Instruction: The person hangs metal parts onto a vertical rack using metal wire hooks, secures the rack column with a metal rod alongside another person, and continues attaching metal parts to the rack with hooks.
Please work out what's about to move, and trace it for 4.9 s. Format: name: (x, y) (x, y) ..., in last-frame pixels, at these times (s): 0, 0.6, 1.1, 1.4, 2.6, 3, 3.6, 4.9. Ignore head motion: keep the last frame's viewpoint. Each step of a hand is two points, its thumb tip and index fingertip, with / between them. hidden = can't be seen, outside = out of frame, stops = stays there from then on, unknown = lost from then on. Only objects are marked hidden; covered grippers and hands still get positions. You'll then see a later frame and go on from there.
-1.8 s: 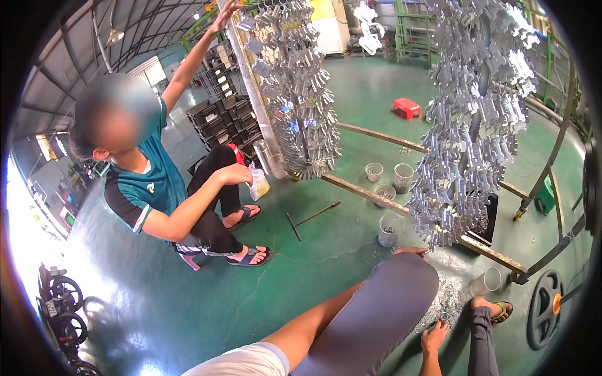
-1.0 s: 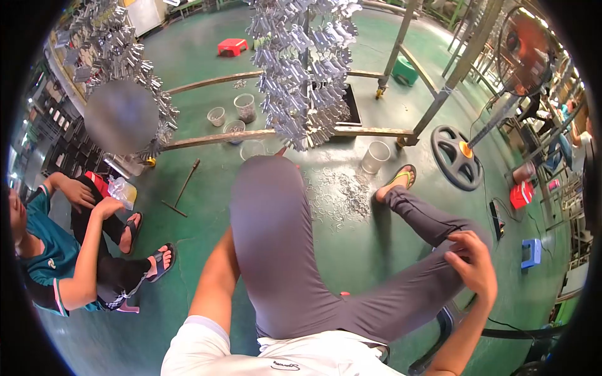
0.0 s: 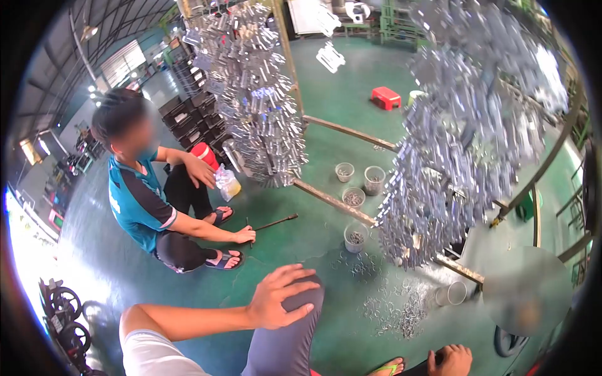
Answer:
spoked metal rack column loaded with metal parts: (254, 99) (254, 99) (254, 99) (254, 99) (271, 92) (272, 92) (270, 94) (269, 89)
left hand: (311, 305)/(317, 286) (213, 325)/(209, 294) (103, 201)/(114, 225) (150, 30)/(155, 47) (212, 24)/(214, 33) (207, 19)/(208, 28) (209, 28)/(208, 36) (204, 25)/(204, 29)
right hand: (434, 354)/(443, 353) outside (263, 55)/(305, 80) outside (247, 18)/(243, 24) (248, 23)/(246, 29) (245, 17)/(244, 22) (244, 17)/(245, 20)

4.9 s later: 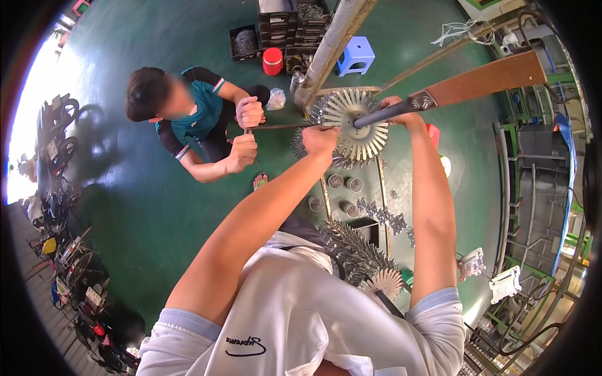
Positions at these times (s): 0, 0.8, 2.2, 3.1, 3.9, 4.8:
spoked metal rack column loaded with metal parts: (348, 127) (352, 119) (353, 130) (356, 141) (357, 140) (356, 136)
left hand: (337, 130)/(333, 132) (336, 119)/(332, 120) (341, 130)/(336, 131) (344, 142)/(340, 143) (346, 140)/(342, 142) (345, 136)/(340, 138)
right hand: (379, 115)/(378, 112) (378, 113)/(379, 107) (380, 125)/(382, 117) (382, 134)/(388, 129) (385, 135)/(389, 126) (383, 131)/(386, 122)

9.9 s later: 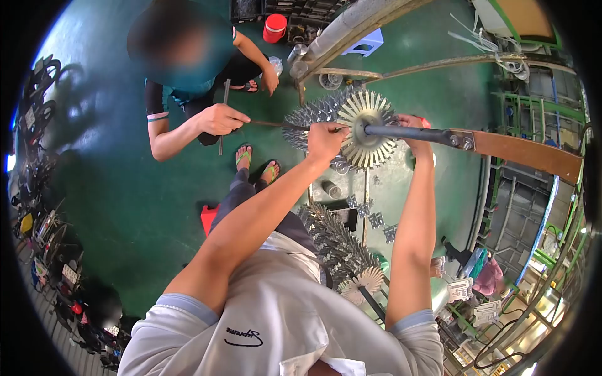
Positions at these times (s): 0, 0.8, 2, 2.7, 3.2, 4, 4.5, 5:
right hand: (390, 125)/(389, 117) (392, 127)/(391, 119) (406, 126)/(400, 118) stops

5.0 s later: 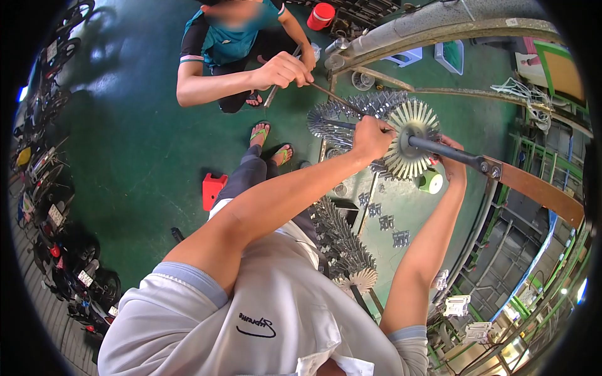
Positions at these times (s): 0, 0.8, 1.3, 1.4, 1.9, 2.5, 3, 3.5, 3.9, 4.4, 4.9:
left hand: (392, 134)/(390, 131) (392, 134)/(391, 131) (393, 133)/(391, 130) (393, 132)/(391, 130) (394, 131)/(393, 129) (397, 127)/(395, 123) (399, 125)/(397, 121) (399, 127)/(397, 123) (397, 128)/(396, 124) stops

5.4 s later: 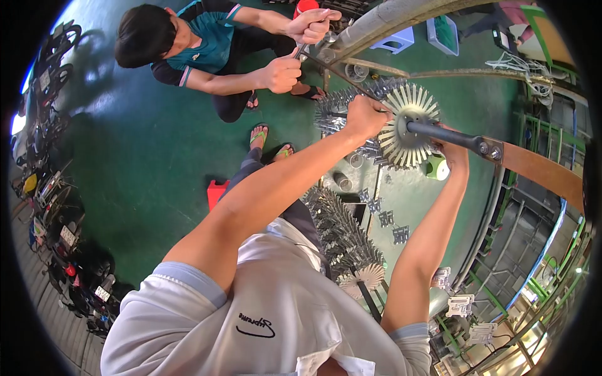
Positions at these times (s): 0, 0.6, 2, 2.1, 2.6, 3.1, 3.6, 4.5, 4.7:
spoked metal rack column loaded with metal parts: (393, 121) (393, 121) (389, 117) (388, 115) (390, 114) (381, 115) stops
left hand: (389, 116)/(388, 113) (390, 115)/(389, 112) (387, 114)/(386, 112) (388, 112)/(388, 109) (392, 111)/(391, 108) (376, 103)/(374, 99) (223, 187)/(215, 184) (217, 226)/(207, 221) (215, 254)/(205, 252)
right hand: (436, 131)/(435, 131) (434, 132)/(434, 131) (427, 130)/(427, 125) (425, 129)/(425, 124) (430, 130)/(431, 128) (452, 125)/(449, 129) (316, 255)/(320, 259) (232, 302)/(224, 299) (239, 321)/(232, 321)

